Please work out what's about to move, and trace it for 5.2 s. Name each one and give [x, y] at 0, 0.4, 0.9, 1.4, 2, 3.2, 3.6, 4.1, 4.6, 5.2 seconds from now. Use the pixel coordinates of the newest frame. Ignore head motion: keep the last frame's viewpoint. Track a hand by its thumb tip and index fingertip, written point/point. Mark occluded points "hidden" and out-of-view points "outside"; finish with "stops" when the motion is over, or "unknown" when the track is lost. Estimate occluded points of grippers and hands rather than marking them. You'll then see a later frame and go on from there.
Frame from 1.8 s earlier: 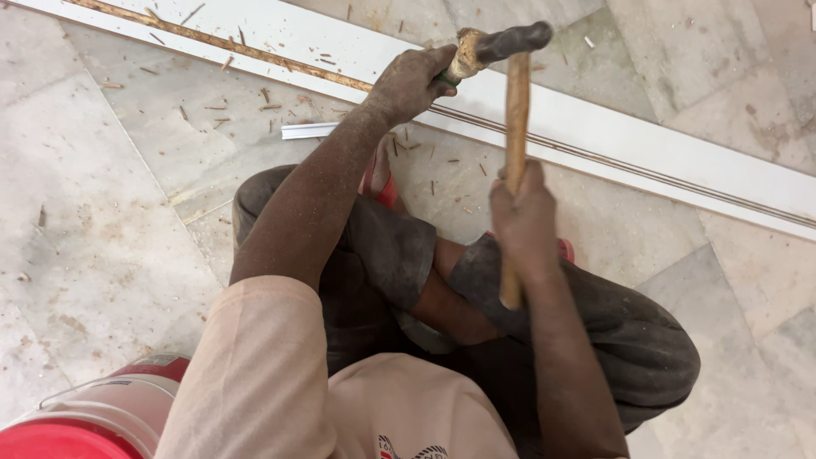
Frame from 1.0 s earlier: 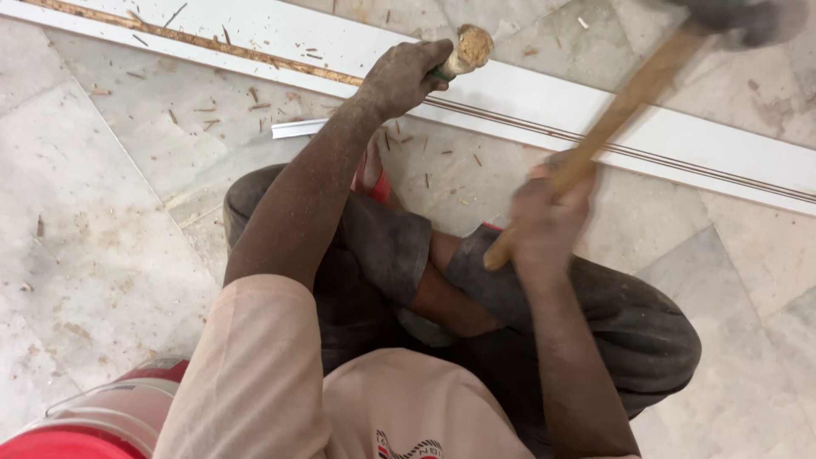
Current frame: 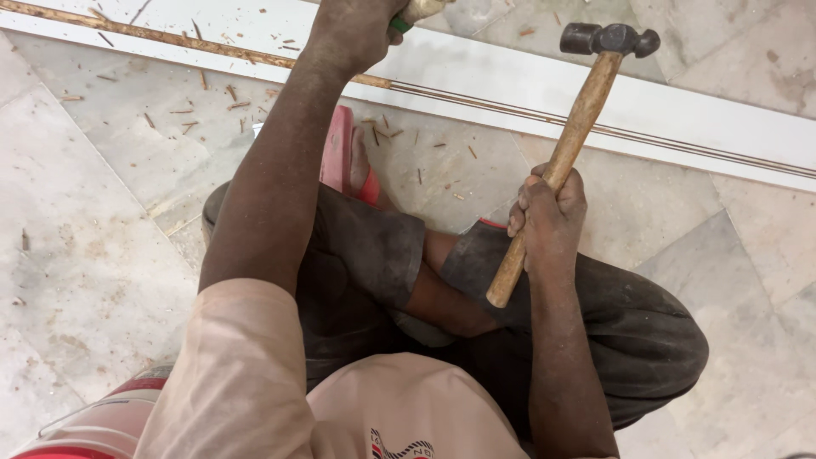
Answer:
ball-peen hammer with wooden handle: [569, 143] [560, 143] [555, 144] [564, 117] [518, 137] [527, 160] [561, 163] [557, 180] [545, 174] [559, 170]
chisel with worn wooden handle and green band: [400, 23] [448, 55] [446, 56] [445, 59] [444, 61] [455, 77] [464, 83] [452, 37] [453, 46] [475, 81]
left hand: [410, 21]/[412, 6] [457, 65]/[450, 40] [454, 68]/[449, 43] [454, 72]/[449, 46] [452, 72]/[449, 49] [454, 88]/[463, 62] [457, 77]/[473, 65] [442, 43]/[452, 26] [458, 55]/[452, 37] [466, 83]/[475, 67]
right hand: [533, 181]/[533, 179] [527, 180]/[527, 177] [522, 182]/[521, 178] [513, 177]/[519, 170] [516, 182]/[529, 171] [507, 191]/[508, 187] [534, 183]/[533, 182] [534, 194]/[532, 192] [522, 190]/[521, 191] [527, 192]/[527, 188]

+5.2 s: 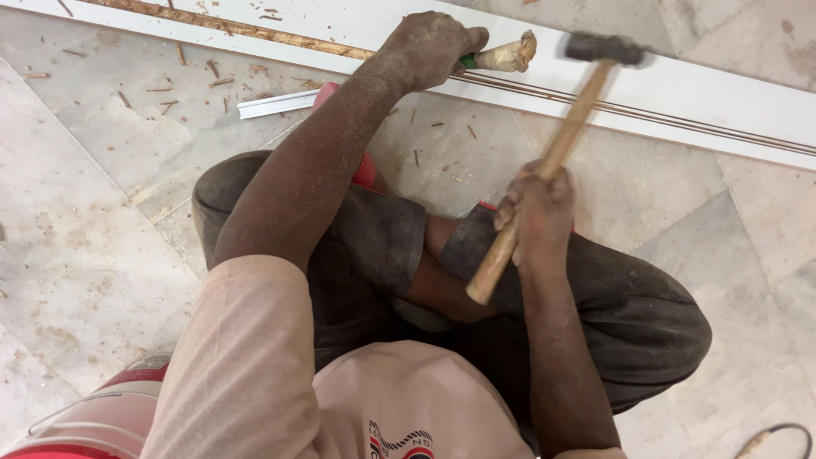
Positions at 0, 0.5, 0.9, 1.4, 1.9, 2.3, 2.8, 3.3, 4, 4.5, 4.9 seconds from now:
ball-peen hammer with wooden handle: [556, 153] [575, 151] [565, 143] [602, 138] [560, 143] [557, 144] [553, 143] [556, 134] [741, 154] [702, 102] [581, 118]
chisel with worn wooden handle and green band: [469, 60] [436, 10] [445, 32] [453, 43] [441, 23] [465, 36] [463, 37] [457, 40] [442, 34] [447, 37] [454, 47]
left hand: [460, 62]/[469, 45] [438, 25]/[434, 10] [450, 42]/[445, 26] [454, 53]/[461, 30] [444, 37]/[440, 22] [472, 46]/[463, 29] [471, 49]/[463, 31] [463, 51]/[455, 32] [448, 45]/[440, 24] [451, 46]/[443, 25] [458, 58]/[455, 38]
right hand: [523, 176]/[524, 171] [545, 172]/[545, 170] [535, 173]/[535, 170] [555, 167]/[556, 164] [532, 172]/[530, 168] [530, 174]/[529, 170] [526, 174]/[524, 170] [526, 169]/[524, 166] [643, 155]/[647, 150] [595, 160]/[607, 152] [535, 169]/[539, 162]

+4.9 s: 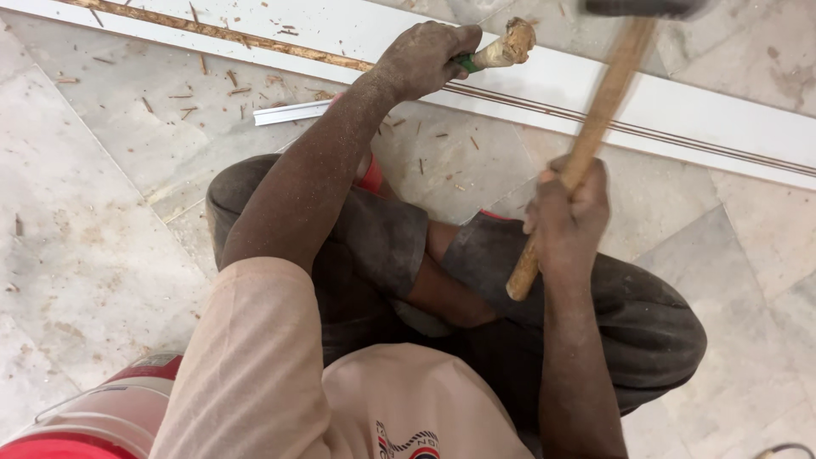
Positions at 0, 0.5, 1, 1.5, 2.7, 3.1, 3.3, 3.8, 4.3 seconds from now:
ball-peen hammer with wooden handle: [592, 130] [564, 156] [576, 163] [582, 162] [562, 152] [556, 154] [584, 149] [569, 152] [559, 154]
chisel with worn wooden handle and green band: [468, 61] [479, 65] [480, 80] [444, 24] [474, 56] [469, 60] [474, 58] [460, 29] [477, 47]
left hand: [472, 72]/[469, 53] [475, 75]/[480, 55] [473, 80]/[487, 66] [442, 34]/[443, 22] [474, 67]/[475, 51] [466, 67]/[471, 50] [469, 66]/[472, 52] [460, 41]/[459, 21] [475, 57]/[477, 36]
right hand: [546, 178]/[550, 172] [531, 187]/[532, 181] [548, 186]/[548, 181] [553, 183]/[551, 180] [540, 178]/[538, 173] [533, 179]/[535, 175] [538, 178]/[540, 173] [538, 182]/[537, 178] [530, 182]/[529, 178]

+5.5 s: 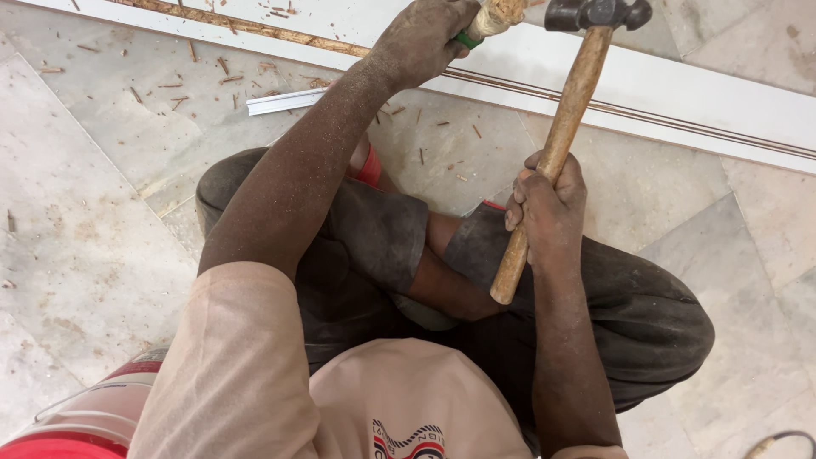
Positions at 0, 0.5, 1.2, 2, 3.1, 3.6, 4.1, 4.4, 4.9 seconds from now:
ball-peen hammer with wooden handle: [562, 130] [553, 136] [553, 134] [539, 118] [623, 123] [634, 152] [568, 165] [650, 164] [612, 150]
chisel with worn wooden handle and green band: [467, 38] [472, 38] [471, 40] [465, 40] [474, 48] [494, 51] [476, 57] [469, 35] [479, 45]
left hand: [470, 49]/[475, 13] [475, 50]/[481, 7] [475, 51]/[479, 7] [472, 51]/[472, 27] [472, 59]/[476, 40] [487, 60]/[491, 44] [474, 59]/[477, 47] [465, 47]/[470, 30] [475, 57]/[480, 37]
right hand: [529, 173]/[529, 166] [522, 173]/[522, 167] [521, 172]/[521, 165] [514, 170]/[519, 159] [571, 168]/[575, 168] [570, 184]/[576, 181] [544, 188]/[542, 184] [610, 180]/[609, 180] [574, 178]/[573, 174]

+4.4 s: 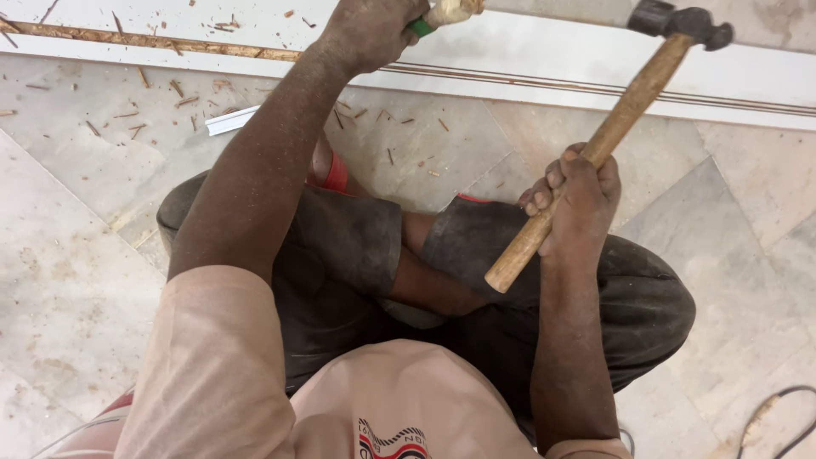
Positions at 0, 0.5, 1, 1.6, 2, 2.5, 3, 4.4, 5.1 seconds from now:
ball-peen hammer with wooden handle: [608, 133] [569, 123] [528, 131] [523, 131] [545, 128] [534, 126] [531, 126] [723, 159] [519, 119]
chisel with worn wooden handle and green band: [421, 26] [433, 34] [427, 33] [434, 26] [439, 21] [441, 23] [443, 23] [424, 28] [426, 33]
right hand: [572, 154]/[570, 154] [535, 156]/[534, 153] [502, 162]/[501, 156] [501, 163]/[497, 158] [520, 158]/[518, 152] [508, 159]/[505, 153] [507, 160]/[503, 154] [585, 147]/[584, 142] [500, 156]/[505, 154]

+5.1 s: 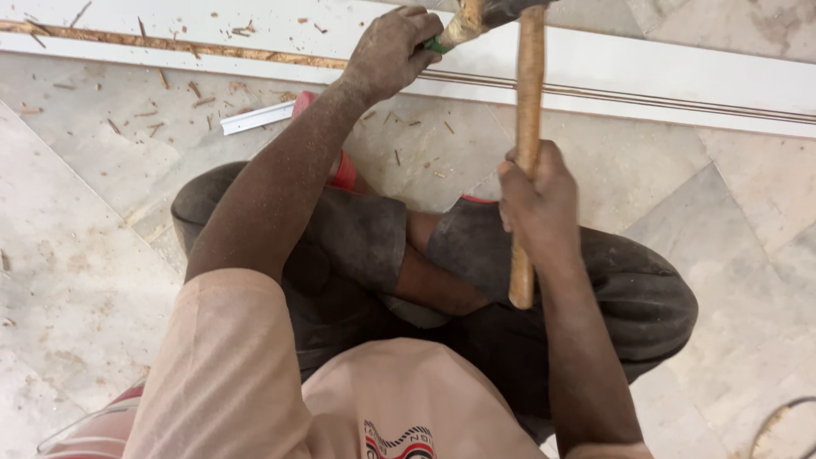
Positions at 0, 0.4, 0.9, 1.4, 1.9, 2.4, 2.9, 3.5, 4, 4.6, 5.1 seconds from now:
ball-peen hammer with wooden handle: [528, 128] [547, 139] [545, 148] [617, 145] [595, 134] [591, 135] [578, 131] [577, 131] [568, 123] [528, 126] [690, 139]
chisel with worn wooden handle and green band: [437, 45] [449, 50] [457, 54] [431, 24] [444, 35] [459, 40] [461, 45] stops
left hand: [441, 54]/[433, 38] [451, 59]/[451, 41] [450, 58]/[453, 45] [433, 38]/[432, 15] [449, 50]/[448, 22] [464, 54]/[465, 22] [464, 57]/[465, 31] [463, 56]/[463, 31] [462, 56]/[461, 34] [463, 56]/[458, 37] [462, 56]/[454, 38]
right hand: [509, 163]/[513, 161] [520, 170]/[522, 165] [522, 173]/[523, 166] [578, 171]/[578, 167] [557, 170]/[558, 163] [553, 171]/[555, 163] [543, 171]/[543, 162] [543, 170]/[542, 160] [533, 164]/[534, 159] [504, 167]/[507, 160] [545, 167]/[556, 153]

